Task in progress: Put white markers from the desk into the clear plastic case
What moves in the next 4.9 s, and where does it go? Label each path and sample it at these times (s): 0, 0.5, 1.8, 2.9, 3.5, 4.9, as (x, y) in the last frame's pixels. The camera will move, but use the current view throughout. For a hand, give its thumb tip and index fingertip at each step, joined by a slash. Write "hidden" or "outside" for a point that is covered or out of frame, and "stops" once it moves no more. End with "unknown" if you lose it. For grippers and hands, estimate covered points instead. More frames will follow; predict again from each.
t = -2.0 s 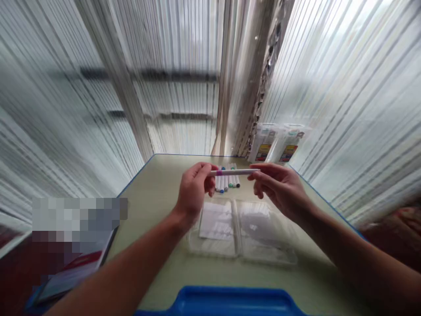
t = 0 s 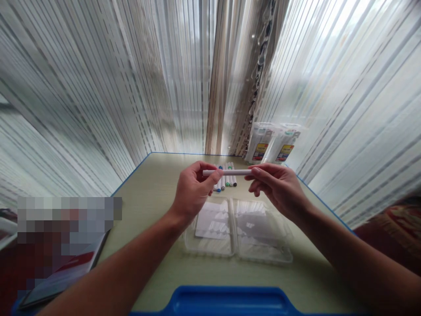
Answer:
left hand: (225, 171)/(218, 172) (228, 172)/(218, 173) (209, 161)/(214, 168) (218, 166)/(220, 172) (208, 163)/(219, 166) (211, 164)/(215, 165)
right hand: (251, 170)/(248, 171) (247, 180)/(244, 172) (249, 173)/(246, 168) (252, 171)/(249, 173) (254, 166)/(247, 170) (251, 170)/(247, 167)

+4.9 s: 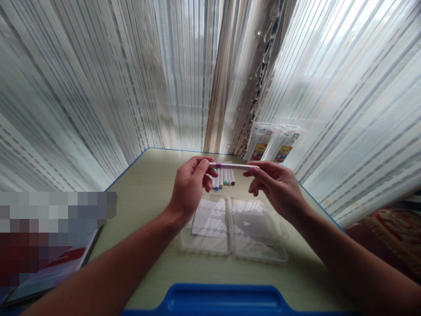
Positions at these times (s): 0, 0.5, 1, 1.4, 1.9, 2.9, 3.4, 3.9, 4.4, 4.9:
left hand: (210, 161)/(214, 163) (218, 165)/(215, 164) (216, 163)/(215, 163) (216, 162)/(217, 163) (212, 164)/(218, 162) (213, 165)/(216, 164) (225, 167)/(222, 162) (235, 173)/(232, 164) (226, 165)/(231, 162) (223, 165)/(230, 159)

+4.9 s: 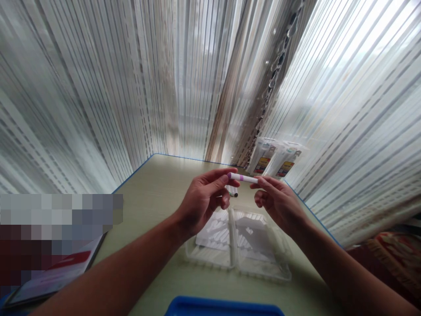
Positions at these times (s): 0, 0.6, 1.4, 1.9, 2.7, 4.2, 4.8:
left hand: (233, 177)/(239, 171) (235, 181)/(238, 176) (220, 175)/(227, 174) (219, 177)/(226, 173) (220, 175)/(223, 173) (219, 176)/(218, 171) (239, 185)/(237, 179)
right hand: (259, 179)/(256, 181) (260, 179)/(257, 179) (260, 180)/(259, 182) (261, 179)/(258, 182) (259, 180)/(257, 181) (256, 184)/(253, 177) (248, 187)/(245, 181)

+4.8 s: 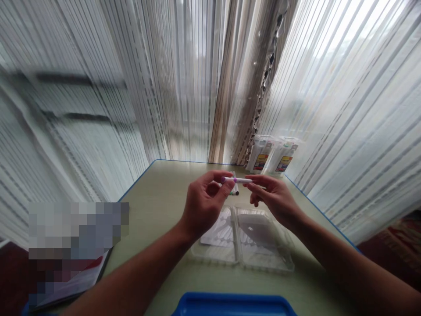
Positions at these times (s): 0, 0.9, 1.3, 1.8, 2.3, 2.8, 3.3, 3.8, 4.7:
white marker with purple band: (239, 180) (232, 182) (232, 184) (234, 185) (233, 186) (240, 190) (239, 190) (224, 175) (220, 183)
left hand: (236, 184)/(235, 178) (216, 173)/(218, 177) (218, 173)/(218, 178) (219, 174)/(220, 180) (217, 172)/(219, 178) (242, 196)/(242, 187) (242, 198)/(244, 186) (207, 167)/(211, 171) (212, 174)/(221, 175)
right hand: (247, 185)/(244, 179) (252, 196)/(250, 184) (252, 201)/(250, 186) (251, 201)/(249, 187) (249, 202)/(247, 189) (241, 196)/(240, 191) (241, 197)/(241, 192) (249, 197)/(248, 182) (251, 197)/(247, 188)

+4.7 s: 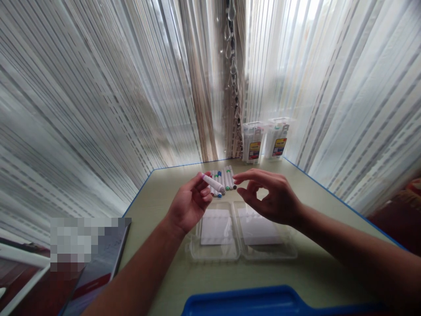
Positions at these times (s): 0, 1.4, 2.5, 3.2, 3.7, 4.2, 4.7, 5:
white marker with purple band: (211, 182) (217, 199) (215, 207) (217, 225) (221, 228) (218, 238) stops
left hand: (202, 175)/(210, 174) (209, 175)/(207, 175) (202, 183)/(210, 185) (211, 193)/(210, 195) (210, 202)/(213, 204) (214, 200)/(215, 205) (220, 209)/(216, 208) (220, 213)/(216, 208)
right hand: (241, 191)/(235, 182) (232, 228)/(219, 216) (227, 243)/(213, 226) (230, 255)/(212, 245) (236, 256)/(219, 250) (231, 273)/(216, 267) (227, 272)/(215, 268) (229, 267)/(217, 262)

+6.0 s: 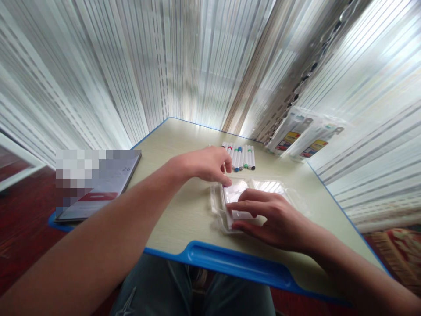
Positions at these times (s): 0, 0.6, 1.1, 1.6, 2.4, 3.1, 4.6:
white marker with purple band: (226, 203) (226, 203) (227, 201) (228, 201) (227, 202) (227, 206) (331, 138)
left hand: (229, 185)/(228, 175) (227, 189)/(229, 174) (221, 177)/(228, 175) (222, 169)/(227, 171) (228, 194)/(228, 180) (221, 202)/(223, 185) (239, 180)/(232, 179)
right hand: (236, 226)/(226, 213) (236, 225)/(226, 215) (239, 230)/(228, 215) (240, 237)/(229, 217) (239, 221)/(229, 213) (240, 231)/(232, 221) (325, 133)/(310, 146)

